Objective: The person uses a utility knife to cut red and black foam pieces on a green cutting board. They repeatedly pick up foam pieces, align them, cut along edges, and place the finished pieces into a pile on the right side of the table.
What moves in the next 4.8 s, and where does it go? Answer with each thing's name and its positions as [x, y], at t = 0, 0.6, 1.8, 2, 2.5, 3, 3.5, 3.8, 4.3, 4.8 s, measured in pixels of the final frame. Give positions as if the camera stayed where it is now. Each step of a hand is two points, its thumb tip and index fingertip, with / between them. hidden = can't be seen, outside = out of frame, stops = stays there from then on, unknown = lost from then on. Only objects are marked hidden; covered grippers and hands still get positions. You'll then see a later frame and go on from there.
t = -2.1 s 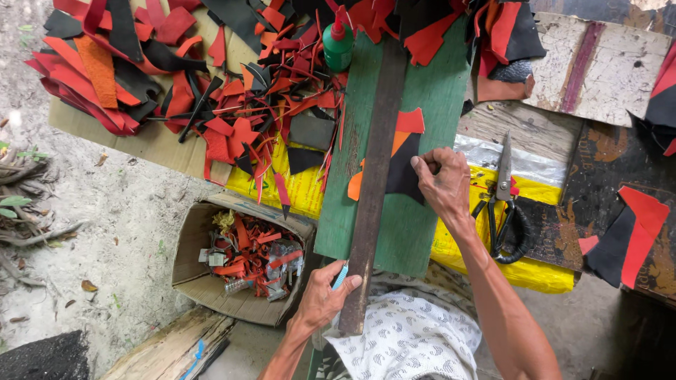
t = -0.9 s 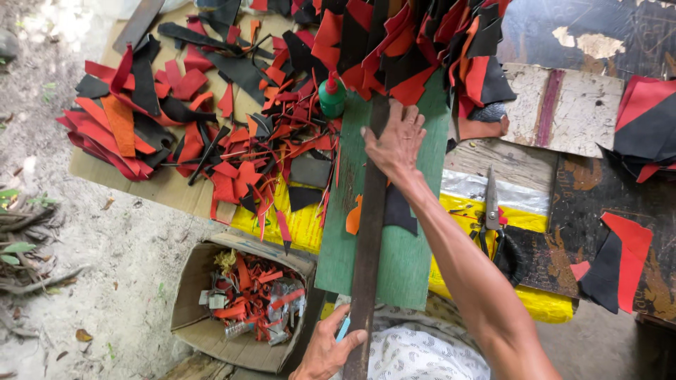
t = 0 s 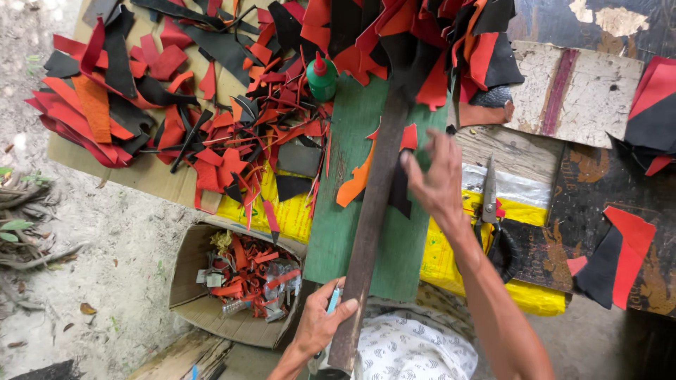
light blue utility knife: [334, 301] [311, 305] [336, 301] stops
red, orange and black foam piece: [398, 172] [398, 172] [390, 194] [391, 194] [393, 192] stops
left hand: [352, 305]/[353, 285] [333, 304]/[340, 304] [355, 296]/[354, 304] stops
right hand: [402, 157]/[426, 127] [384, 222]/[399, 194] [417, 222]/[416, 200] [416, 223]/[416, 200] [417, 221]/[416, 200] [416, 221]/[416, 200] [390, 187]/[391, 154] [387, 185]/[386, 155] [409, 183]/[409, 158] [409, 182]/[397, 160]

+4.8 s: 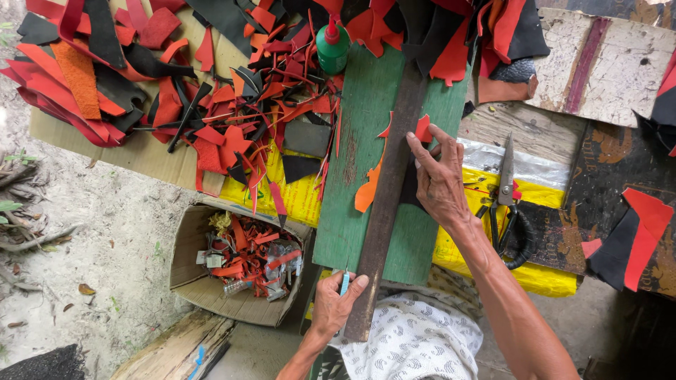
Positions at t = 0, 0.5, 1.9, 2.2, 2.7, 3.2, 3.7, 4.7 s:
light blue utility knife: [344, 283] [345, 283] [378, 146] [382, 135] [381, 135] [381, 138] [378, 156] [373, 180]
red, orange and black foam piece: [411, 167] [410, 167] [423, 129] stops
left hand: [364, 279]/[360, 288] [363, 279]/[357, 295] [379, 143]/[380, 134] [385, 137]/[385, 131] [383, 137]/[381, 131] [382, 141]/[381, 140] [379, 161]/[379, 156] [373, 189]/[373, 174]
right hand: [421, 160]/[410, 137] [421, 163]/[405, 136] [387, 201]/[401, 129] stops

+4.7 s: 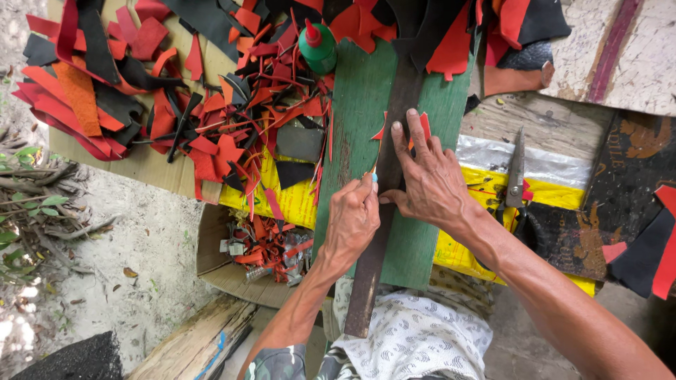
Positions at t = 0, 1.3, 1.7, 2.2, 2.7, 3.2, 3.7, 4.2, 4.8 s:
light blue utility knife: [374, 179] [374, 158] [381, 134] [382, 134] [379, 149] [374, 171] [372, 188] [366, 222] [334, 211]
left hand: [374, 189]/[374, 173] [372, 167]/[374, 157] [382, 135]/[382, 134] [382, 136]/[380, 140] [378, 151]/[377, 156] [374, 176]/[372, 177] [371, 195]/[370, 193] [363, 234]/[364, 222] [350, 209]/[336, 193]

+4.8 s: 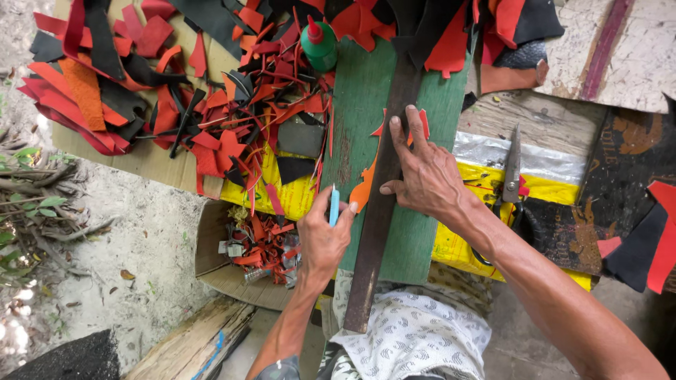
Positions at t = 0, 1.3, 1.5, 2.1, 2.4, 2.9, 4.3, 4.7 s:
light blue utility knife: [334, 207] [379, 134] [380, 131] [378, 139] [376, 155] [369, 191] [335, 277] [309, 259]
red, orange and black foam piece: [423, 123] [423, 123] [423, 123] [423, 123] [423, 123] [423, 123] [412, 162] [489, 173]
left hand: [350, 205]/[336, 190] [382, 136]/[387, 131] [382, 132]/[381, 141] [379, 144]/[376, 154] [375, 161]/[373, 165] [368, 197]/[369, 197] [351, 282]/[337, 281] [329, 264]/[316, 268]
right hand: [385, 196]/[399, 119] [391, 194]/[396, 122] [391, 196]/[397, 123] [390, 194]/[394, 122] [390, 194]/[396, 122] [390, 193]/[397, 122] [413, 202]/[431, 184] [521, 213]/[533, 211]

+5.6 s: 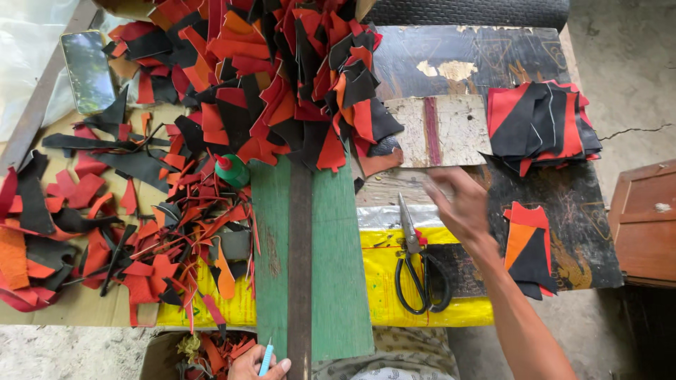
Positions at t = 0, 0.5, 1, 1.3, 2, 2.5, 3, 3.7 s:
black foam piece with red triangle: [374, 118] [373, 111] [337, 233] [337, 232] [337, 232] [335, 227] [337, 229] [341, 234]
right hand: [430, 187]/[434, 177] [392, 125]/[401, 108] [372, 247]/[373, 224] [370, 260]/[373, 232] [347, 224]/[351, 197] [384, 282]/[383, 277] [371, 240]/[374, 230] [371, 254]/[370, 249]

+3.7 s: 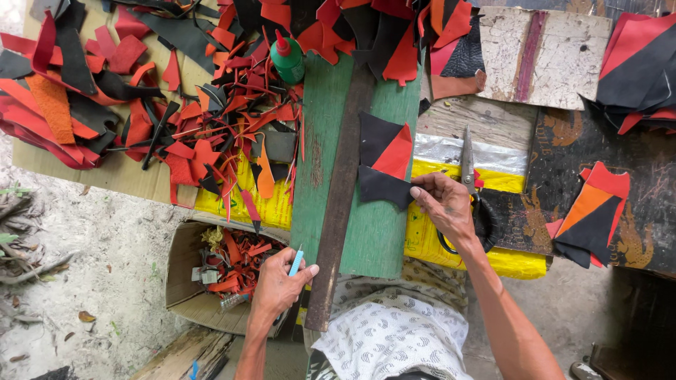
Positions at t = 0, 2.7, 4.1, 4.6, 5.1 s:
light blue utility knife: [296, 263] hidden [258, 254] [282, 257] [286, 259]
red, orange and black foam piece: [593, 211] [620, 170] [659, 70] [627, 71] [627, 71]
black foam piece with red triangle: [386, 161] [362, 171] [362, 171] [379, 163] [388, 161]
red and black foam piece: hidden [648, 210] [590, 199] stops
right hand: [414, 188]/[414, 183] [634, 182]/[651, 161] outside [403, 174]/[410, 140] [395, 156]/[407, 119]

